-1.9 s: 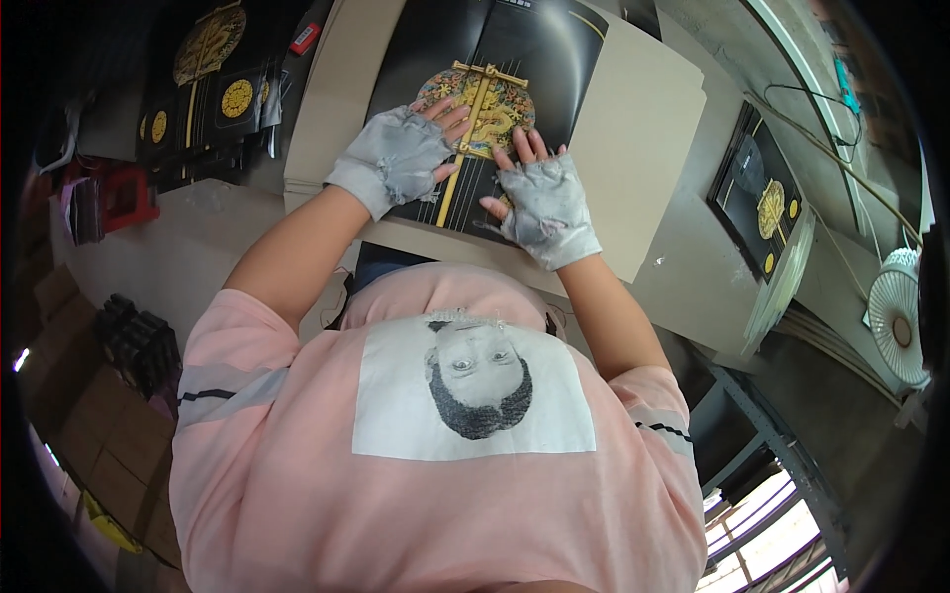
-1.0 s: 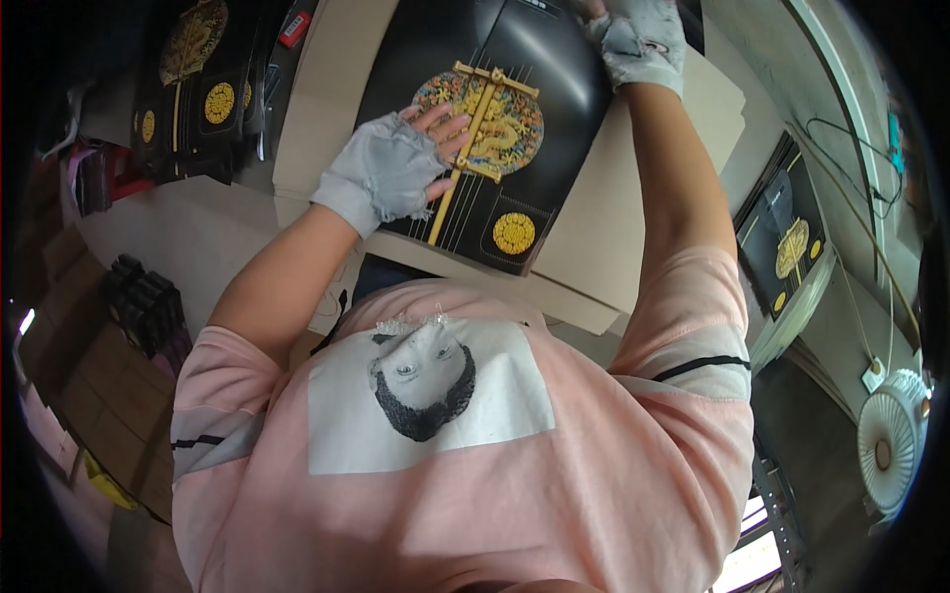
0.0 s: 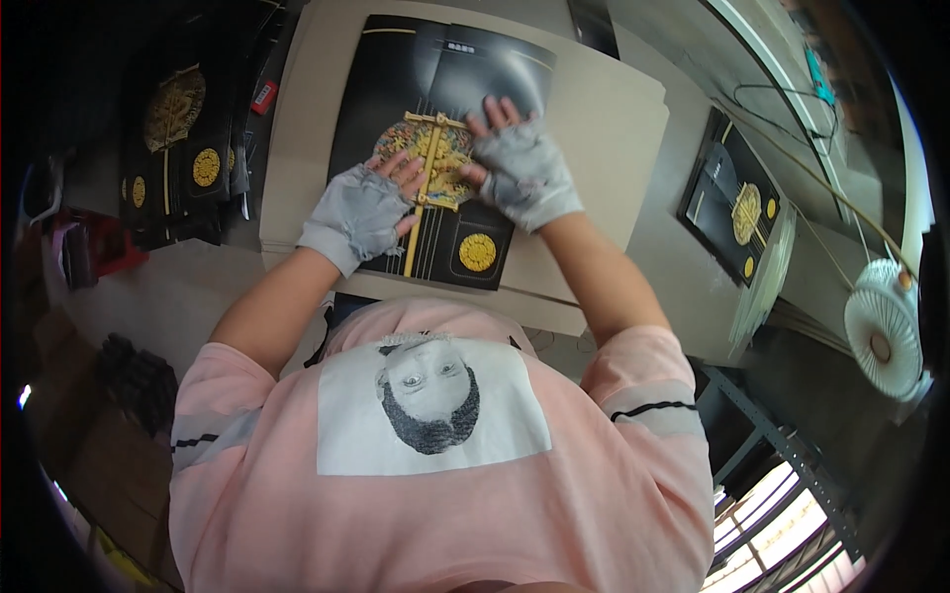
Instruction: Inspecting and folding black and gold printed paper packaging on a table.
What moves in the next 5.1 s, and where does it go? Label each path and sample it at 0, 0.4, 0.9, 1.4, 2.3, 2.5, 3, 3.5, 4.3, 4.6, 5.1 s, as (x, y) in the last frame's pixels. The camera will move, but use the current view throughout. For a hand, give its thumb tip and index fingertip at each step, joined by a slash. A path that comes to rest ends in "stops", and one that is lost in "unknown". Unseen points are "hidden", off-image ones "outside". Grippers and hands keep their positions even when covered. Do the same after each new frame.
black and gold printed packaging sheet: (432, 157) (438, 163) (427, 157) (437, 160) (421, 174) (211, 61) (178, 109) (160, 117) stops
black and gold printed packaging sheet: (601, 163) (601, 163) (601, 163) (601, 163) (601, 163) (601, 163) (601, 163) (448, 131) (477, 122) (488, 136) (502, 127)
left hand: (409, 218)/(418, 174) (418, 225)/(425, 181) (416, 220)/(423, 179) (416, 217)/(424, 175) (417, 264)/(436, 225) (249, 156)/(234, 112) (196, 193)/(196, 157) (308, 174)/(286, 134) (334, 146)/(297, 70) (441, 190)/(443, 110) (447, 182)/(457, 127)
right hand: (464, 175)/(473, 122) (510, 30)/outside (464, 163)/(464, 102) (492, 67)/(513, 26) (596, 194)/(617, 180) (576, 187)/(604, 174) (573, 192)/(599, 178) (572, 188)/(598, 174) (564, 187)/(594, 173) unknown

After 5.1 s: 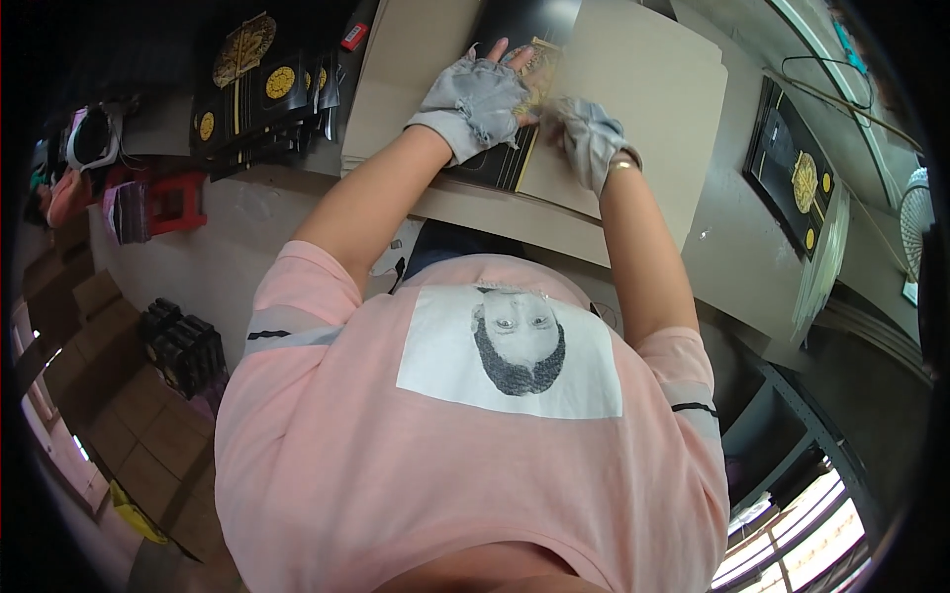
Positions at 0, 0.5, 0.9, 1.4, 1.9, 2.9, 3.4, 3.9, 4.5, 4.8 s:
black and gold printed packaging sheet: (576, 86) (562, 87) (562, 89) (556, 101) (556, 102) (558, 103) (555, 101) (566, 89) stops
left hand: (532, 116)/(541, 68) (513, 69)/(509, 33) (492, 132)/(491, 85) (491, 139)/(488, 89) unknown
right hand: (543, 110)/(553, 123) (526, 107)/(535, 125) (528, 106)/(530, 120) (526, 108)/(529, 122) (533, 102)/(528, 114) (529, 111)/(535, 102) (511, 132)/(528, 97) (494, 156)/(509, 112) (496, 171)/(511, 127) (491, 176)/(507, 134)

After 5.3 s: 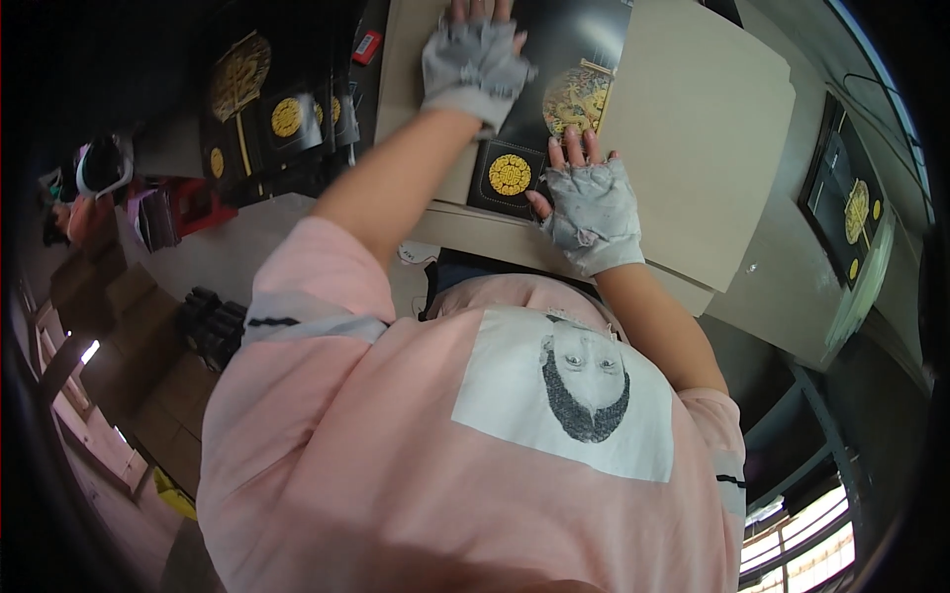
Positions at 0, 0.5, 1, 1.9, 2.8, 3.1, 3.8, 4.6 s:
black and gold printed packaging sheet: (612, 110) (613, 111) (612, 118) (607, 108) (573, 95) (565, 90) (584, 108) (585, 121)
left hand: (542, 54)/outside (523, 156)/(510, 106) outside (510, 100)/(462, 60) (471, 102)/(447, 75) (459, 96)/(438, 73) (480, 114)/(477, 75) (517, 129)/(508, 89)
right hand: (541, 196)/(563, 144) (534, 197)/(556, 142) (529, 204)/(553, 149) (709, 213)/(736, 209) (725, 196)/(729, 207) (731, 197)/(729, 211) (725, 223)/(737, 225) (628, 195)/(678, 138)

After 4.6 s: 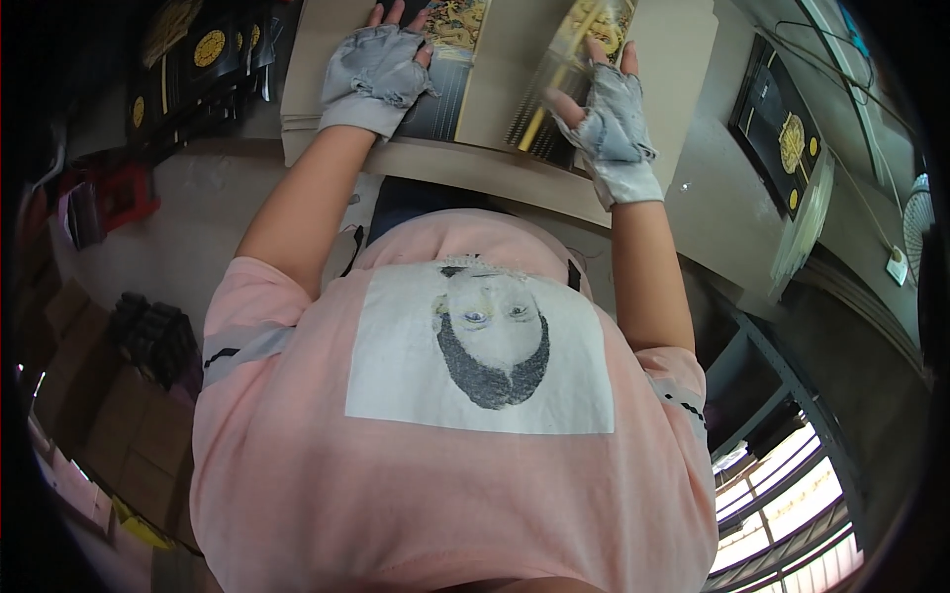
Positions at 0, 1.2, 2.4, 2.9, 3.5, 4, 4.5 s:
left hand: (428, 44)/(420, 12) (441, 17)/outside (471, 116)/(471, 60) (463, 125)/(462, 69) (463, 141)/(462, 84) (457, 122)/(459, 64) (454, 134)/(455, 74)
right hand: (545, 93)/(595, 40) (490, 100)/(514, 52) (497, 102)/(510, 52) (517, 66)/(530, 20) outside (486, 185)/(490, 126) (530, 9)/outside

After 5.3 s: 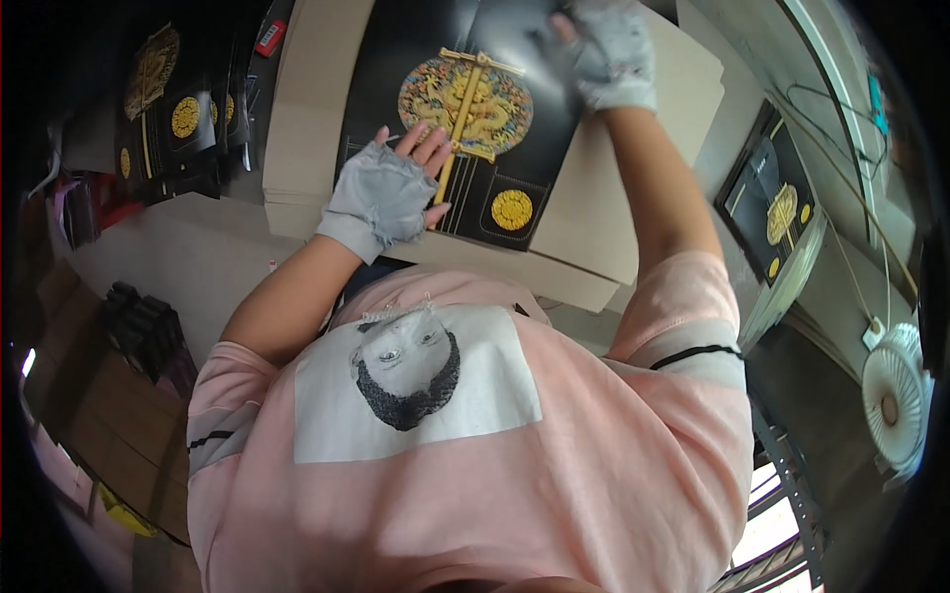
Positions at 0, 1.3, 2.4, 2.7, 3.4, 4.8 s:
black and gold printed packaging sheet: (466, 104) outside (147, 102) stops
black and gold printed packaging sheet: (594, 200) (594, 200) (594, 200) (500, 91) (508, 102) (513, 88)
left hand: (435, 208)/(436, 150) (149, 91)/(127, 82) (323, 111)/(279, 78) (289, 86)/(261, 54) (475, 110)/(468, 39) unknown
right hand: (544, 19)/outside (628, 164)/(657, 159) (637, 166)/(670, 171) (631, 166)/(668, 171) (606, 165)/(641, 151) (471, 113)/(478, 129)

